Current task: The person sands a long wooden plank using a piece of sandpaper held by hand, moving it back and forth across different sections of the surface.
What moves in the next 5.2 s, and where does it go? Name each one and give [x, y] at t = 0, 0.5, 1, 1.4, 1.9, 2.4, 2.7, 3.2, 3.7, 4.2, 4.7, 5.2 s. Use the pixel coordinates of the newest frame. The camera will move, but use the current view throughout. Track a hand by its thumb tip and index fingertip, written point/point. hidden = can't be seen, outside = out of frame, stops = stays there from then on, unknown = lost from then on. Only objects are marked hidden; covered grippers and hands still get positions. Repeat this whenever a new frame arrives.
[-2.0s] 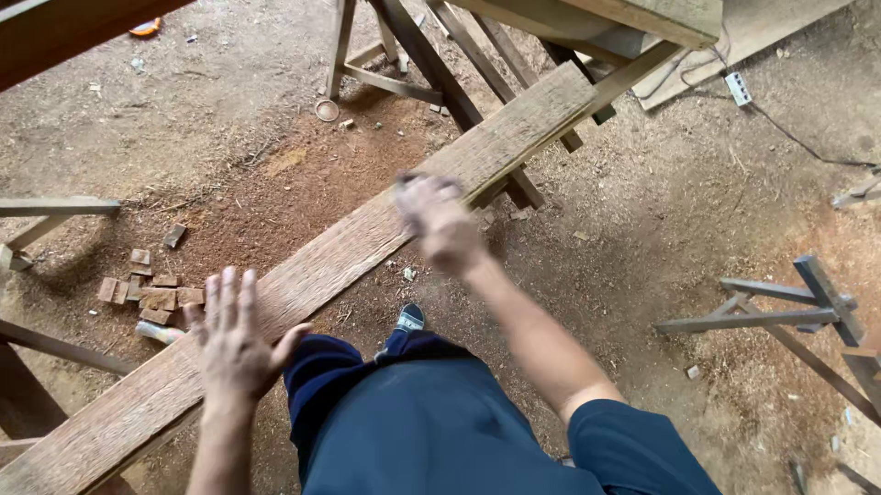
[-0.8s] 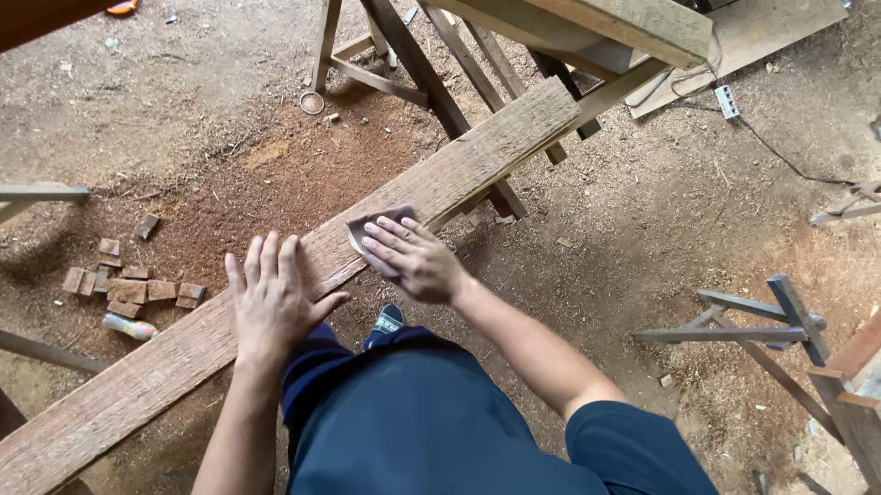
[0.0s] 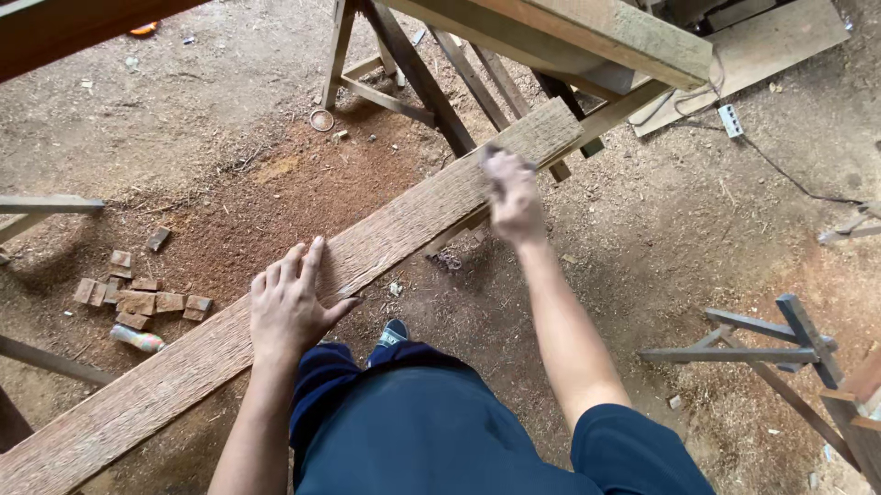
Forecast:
dark folded piece of sandpaper: [501, 162] [397, 246] [475, 241] [447, 242] [410, 264] [406, 240] [433, 221] [398, 252] [544, 194] [594, 142] [577, 133] [457, 212]
left hand: [361, 304]/[314, 237] [360, 301]/[311, 238] [364, 293]/[327, 228] [366, 300]/[321, 228] [358, 303]/[316, 225] [361, 297]/[318, 219] [361, 298]/[321, 220] [364, 298]/[327, 227] [381, 314]/[336, 238] [392, 300]/[324, 248] [404, 299]/[348, 244] [437, 293]/[395, 225]
right hand: [495, 170]/[478, 148] [400, 253]/[381, 239] [475, 233]/[472, 249] [447, 230]/[438, 240] [414, 248]/[423, 242] [411, 243]/[411, 234] [439, 225]/[434, 225] [403, 252]/[392, 243] [521, 209]/[513, 189] [559, 156]/[544, 157] [542, 145]/[530, 132] [452, 236]/[432, 214]

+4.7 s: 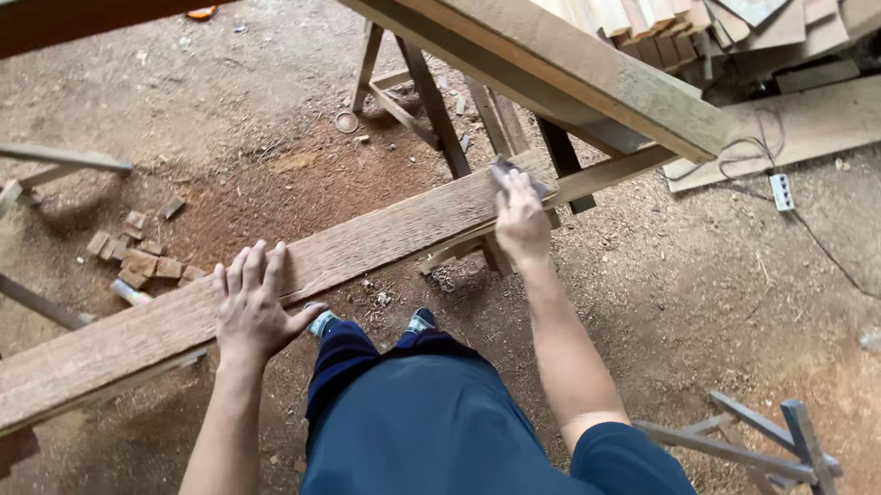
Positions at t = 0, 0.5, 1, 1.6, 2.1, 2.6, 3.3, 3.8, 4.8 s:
dark folded piece of sandpaper: [515, 179] [383, 234] [387, 232] [387, 232] [387, 232] [400, 229] [385, 239] [426, 210] [540, 189]
left hand: [327, 310]/[278, 244] [361, 312]/[327, 234] [356, 269]/[358, 239] [308, 255]/[305, 217] [353, 262]/[365, 235] [350, 279]/[334, 230] [339, 289]/[300, 224] [329, 293]/[295, 228] [344, 296]/[308, 231]
right hand: [495, 184]/[487, 168] [393, 257]/[377, 230] [504, 355]/[513, 299] outside [575, 433]/[688, 363] [352, 308]/[320, 221] [345, 275]/[334, 235] [390, 231]/[388, 203] [490, 170]/[515, 136]

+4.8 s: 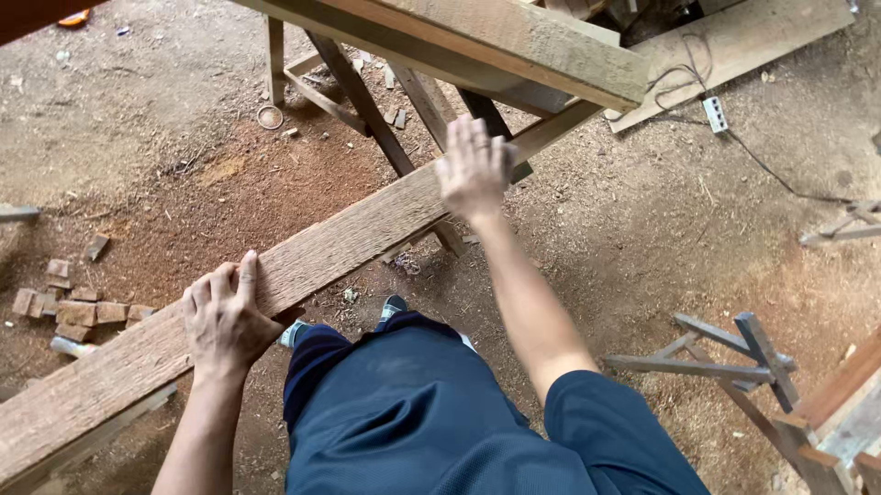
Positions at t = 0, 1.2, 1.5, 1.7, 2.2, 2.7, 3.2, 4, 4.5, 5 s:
dark folded piece of sandpaper: [489, 161] [382, 224] [455, 183] [495, 173] [447, 165] [397, 216] [424, 173] [380, 203] [339, 235] [370, 199]
left hand: [307, 312]/[249, 252] [312, 321]/[251, 253] [318, 319]/[258, 252] [314, 321]/[271, 249] [341, 315]/[279, 242] [320, 317]/[257, 253] [307, 311]/[253, 255] [279, 331]/[207, 277] [281, 334]/[203, 276] [241, 292]/[199, 282]
right hand: [433, 149]/[452, 108] [331, 255]/[319, 227] [408, 193]/[407, 145] [439, 168]/[454, 131] [418, 158]/[425, 144] [373, 233]/[365, 193] [407, 186]/[413, 158] [358, 216]/[349, 181] [318, 262]/[310, 213] [334, 225]/[342, 198]

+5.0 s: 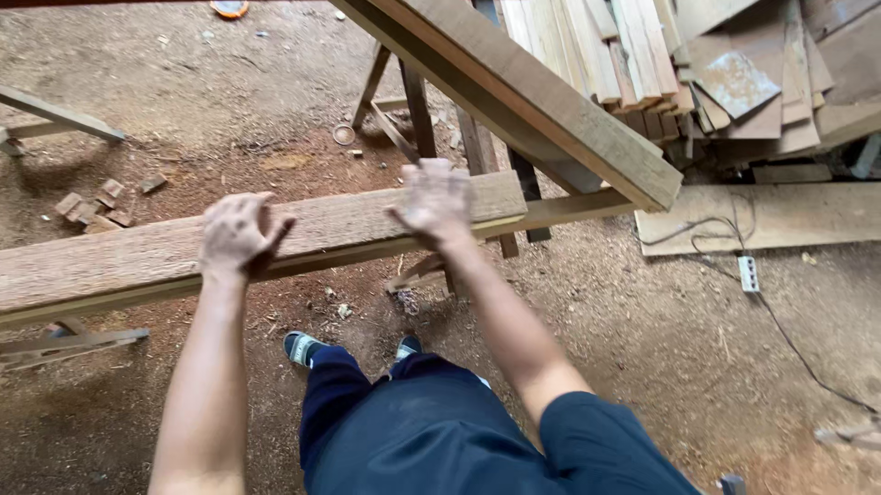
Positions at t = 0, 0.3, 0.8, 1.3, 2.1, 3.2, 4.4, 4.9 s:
dark folded piece of sandpaper: [438, 197] [421, 201] [403, 204] [509, 191] [446, 202] [488, 195] [452, 194] [500, 187]
left hand: [300, 218]/[269, 198] [288, 210]/[255, 217] [294, 210]/[259, 209] [289, 212]/[254, 209] [285, 214]/[254, 212] stops
right hand: [397, 204]/[413, 188] [392, 201]/[405, 168] [357, 217]/[367, 168] [476, 187]/[492, 153] [394, 216]/[427, 178] [435, 193]/[465, 158] [415, 203]/[447, 163] [472, 182]/[481, 147]

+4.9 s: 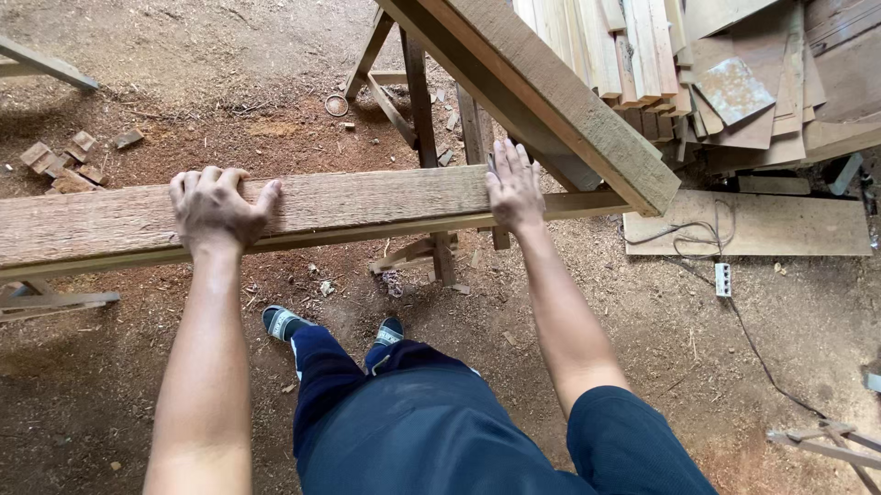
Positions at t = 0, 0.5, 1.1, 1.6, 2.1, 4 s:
dark folded piece of sandpaper: [507, 176] [500, 185] [452, 189] [361, 205] [338, 160] [314, 181]
left hand: [278, 186]/[241, 185] [278, 183]/[245, 177] [285, 185]/[252, 173] [276, 178]/[241, 144] [42, 176]/outside [53, 169]/[22, 180]
right hand: [479, 168]/[492, 133] [469, 177]/[473, 144] [430, 190]/[426, 182] [308, 225]/[304, 179] [294, 149]/[294, 106] [288, 161]/[294, 149]

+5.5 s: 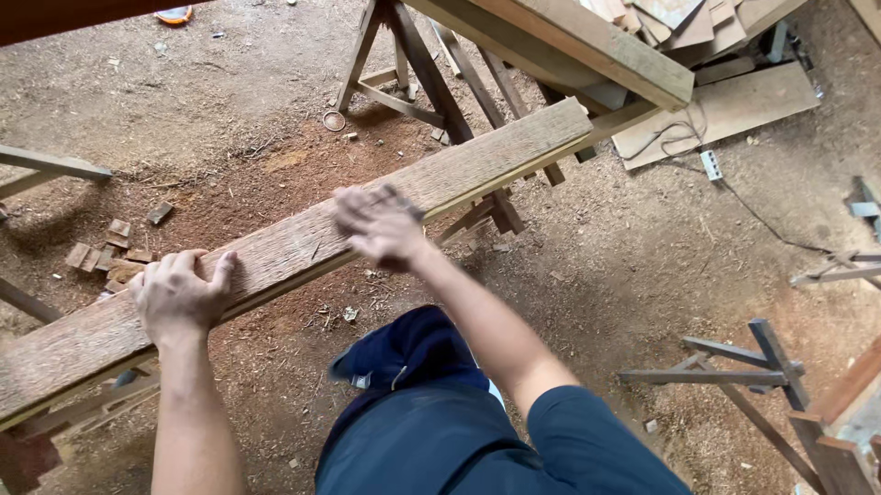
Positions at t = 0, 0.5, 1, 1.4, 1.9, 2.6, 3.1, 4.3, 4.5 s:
dark folded piece of sandpaper: [385, 214] [406, 218] [514, 172] [568, 147] [505, 170] [550, 141] [567, 132] [542, 152] [555, 141]
left hand: [231, 256]/[199, 269] [222, 256]/[199, 264] [348, 233]/[310, 222] [331, 230]/[301, 233] [304, 229]/[294, 248] [302, 229]/[292, 245] [302, 231]/[292, 243] [309, 231]/[300, 249] [307, 232]/[299, 249]
right hand: [364, 238]/[342, 210] [371, 234]/[360, 205] [490, 170]/[487, 139] [543, 150]/[542, 106] [469, 191]/[457, 162] [521, 145]/[525, 116] [533, 121]/[545, 93] [518, 173]/[508, 144] [518, 151]/[515, 122]

